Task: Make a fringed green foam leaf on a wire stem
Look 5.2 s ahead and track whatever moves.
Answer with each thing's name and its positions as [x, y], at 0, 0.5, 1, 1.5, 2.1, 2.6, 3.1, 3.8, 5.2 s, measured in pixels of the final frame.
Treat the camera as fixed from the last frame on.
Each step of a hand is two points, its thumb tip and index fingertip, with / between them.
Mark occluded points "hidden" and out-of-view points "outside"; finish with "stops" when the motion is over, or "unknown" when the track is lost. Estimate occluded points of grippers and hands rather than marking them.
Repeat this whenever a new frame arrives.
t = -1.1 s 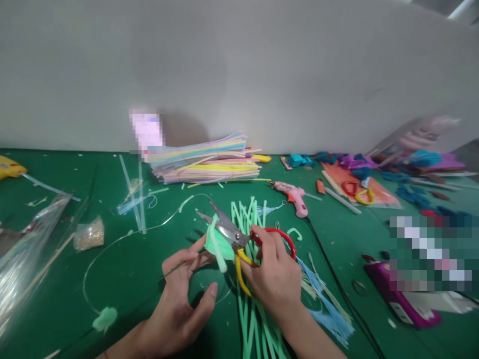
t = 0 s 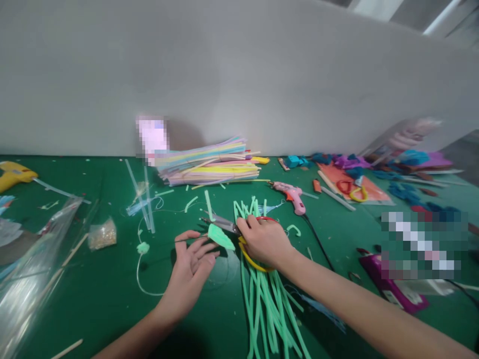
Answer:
green fuzzy leaf on a thin wire: [221, 237] [217, 236] [215, 227] [226, 255] [222, 255] [231, 236] [217, 240] [216, 252] [216, 251]
large scissors with red and yellow handles: [241, 233] [240, 234] [256, 231] stops
left hand: [213, 248]/[198, 237] [207, 242]/[195, 234] [195, 245]/[191, 223] [197, 249]/[201, 233] [193, 237]/[196, 230] [207, 248]/[207, 240] [202, 246]/[207, 253] [212, 240]/[212, 253] [207, 241]/[204, 249]
right hand: [247, 233]/[242, 226] [247, 232]/[243, 230] [261, 241]/[270, 237] [256, 211]/[229, 235] [234, 231]/[232, 246] [245, 222]/[243, 231] [239, 232]/[230, 242] [236, 240]/[229, 253] [221, 249]/[226, 251]

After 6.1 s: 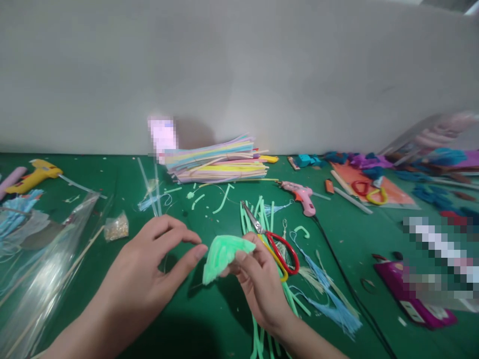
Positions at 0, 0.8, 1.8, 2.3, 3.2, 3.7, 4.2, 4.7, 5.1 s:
green fuzzy leaf on a thin wire: [224, 254] [229, 226] [222, 218] [230, 252] [226, 238] [224, 237] [227, 243] stops
pink hot glue gun: [301, 194] [301, 194] [301, 194] [301, 194] [299, 191] [319, 188] [290, 208] stops
left hand: [201, 246]/[197, 248] [212, 229]/[215, 226] [210, 224]/[206, 229] [217, 245]/[201, 249] [217, 232]/[208, 242] [214, 233]/[205, 241] [219, 237]/[207, 244] stops
right hand: [235, 247]/[239, 251] [234, 220]/[236, 219] [239, 199]/[231, 194] [228, 208]/[224, 205] [291, 195]/[304, 200] [306, 199]/[318, 199] [282, 223]/[298, 239] stops

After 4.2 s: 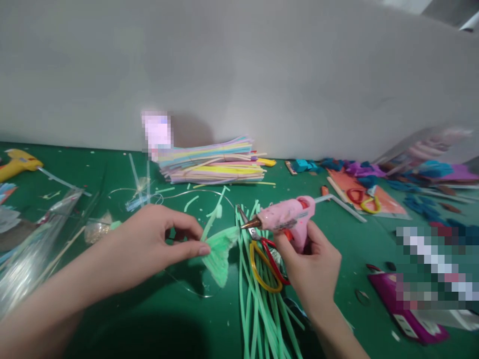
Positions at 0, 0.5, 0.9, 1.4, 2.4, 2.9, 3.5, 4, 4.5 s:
green fuzzy leaf on a thin wire: [219, 252] [219, 254] [219, 254] [219, 261] [219, 261] [220, 261] stops
left hand: [211, 246]/[197, 253] [211, 245]/[196, 253] [210, 246]/[197, 253] [206, 254]/[196, 259] [203, 254]/[195, 258] [207, 255]/[195, 260] [206, 256]/[196, 263] [208, 257]/[195, 263] [210, 257]/[196, 262]

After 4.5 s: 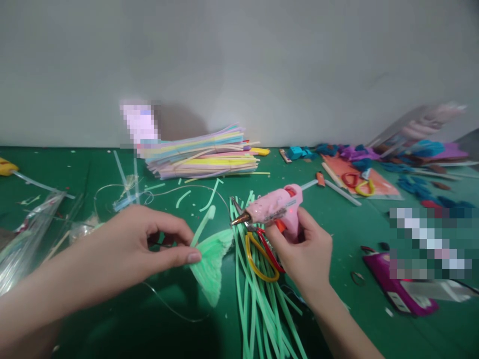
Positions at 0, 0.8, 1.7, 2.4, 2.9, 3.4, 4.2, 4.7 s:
green fuzzy leaf on a thin wire: [212, 261] [218, 284] [214, 310] [213, 294] [221, 303] [227, 273] [226, 286] [226, 278]
left hand: [199, 255]/[185, 261] [210, 271]/[195, 277] [206, 300]/[193, 298] [207, 285]/[192, 288] [225, 288]/[227, 270] [231, 279]/[228, 276] [232, 264]/[216, 279] [230, 262]/[222, 270]
right hand: [271, 223]/[286, 236] [272, 205]/[279, 201] [228, 250]/[226, 252] [244, 269]/[248, 261] [239, 267]/[242, 260] [252, 260]/[253, 253] [258, 260]/[262, 255] [262, 236]/[247, 240]

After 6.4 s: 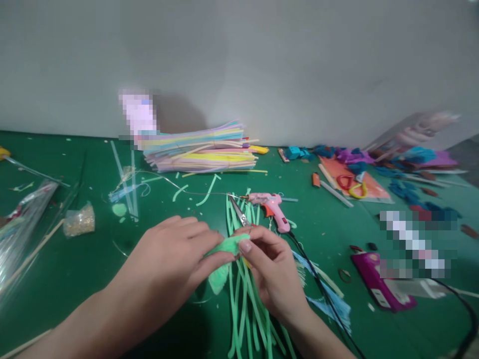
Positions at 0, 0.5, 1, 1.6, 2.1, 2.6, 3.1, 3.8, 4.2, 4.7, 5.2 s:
green fuzzy leaf on a thin wire: [224, 260] [229, 259] [232, 249] [233, 239] [234, 225] [229, 222] [226, 218] [228, 217] [229, 219] [230, 219] [227, 214]
left hand: [232, 254]/[221, 251] [232, 248]/[234, 242] [230, 241]/[229, 237] [229, 233]/[228, 231] [221, 237]/[229, 213] [227, 229]/[207, 246] [229, 230]/[212, 245] [228, 224]/[214, 246] [232, 233]/[211, 253] [231, 224]/[205, 247] [227, 220]/[203, 246]
right hand: [239, 243]/[244, 243] [245, 236]/[244, 236] [247, 236]/[244, 228] [236, 248]/[237, 230] [241, 238]/[240, 236] [240, 247]/[249, 229] [241, 243]/[250, 236] [247, 246]/[255, 232] [256, 250]/[259, 241] [260, 251]/[260, 248] [261, 234]/[267, 243]

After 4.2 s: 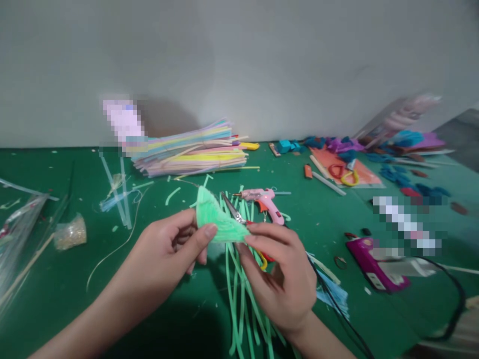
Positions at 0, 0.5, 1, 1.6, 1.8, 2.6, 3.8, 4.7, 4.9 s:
green fuzzy leaf on a thin wire: [216, 218] [218, 219] [214, 214] [204, 206] [204, 205] [192, 195] [267, 258] [270, 275] [270, 270]
pink hot glue gun: [263, 199] [263, 199] [263, 199] [263, 199] [263, 199] [278, 196] [293, 187] [270, 180] [306, 167]
left hand: [220, 233]/[200, 254] [218, 224]/[194, 249] [213, 220]/[192, 248] [204, 213]/[183, 240] [207, 213]/[186, 238] [197, 211]/[182, 234] [267, 262]/[270, 243] [270, 279]/[264, 265] [269, 276]/[264, 264]
right hand: [246, 247]/[245, 238] [250, 247]/[248, 245] [249, 231]/[256, 239] [257, 214]/[254, 216] [268, 203]/[278, 197] [270, 203]/[281, 202] [279, 194]/[280, 205] [263, 186]/[258, 189] [272, 179]/[271, 180]

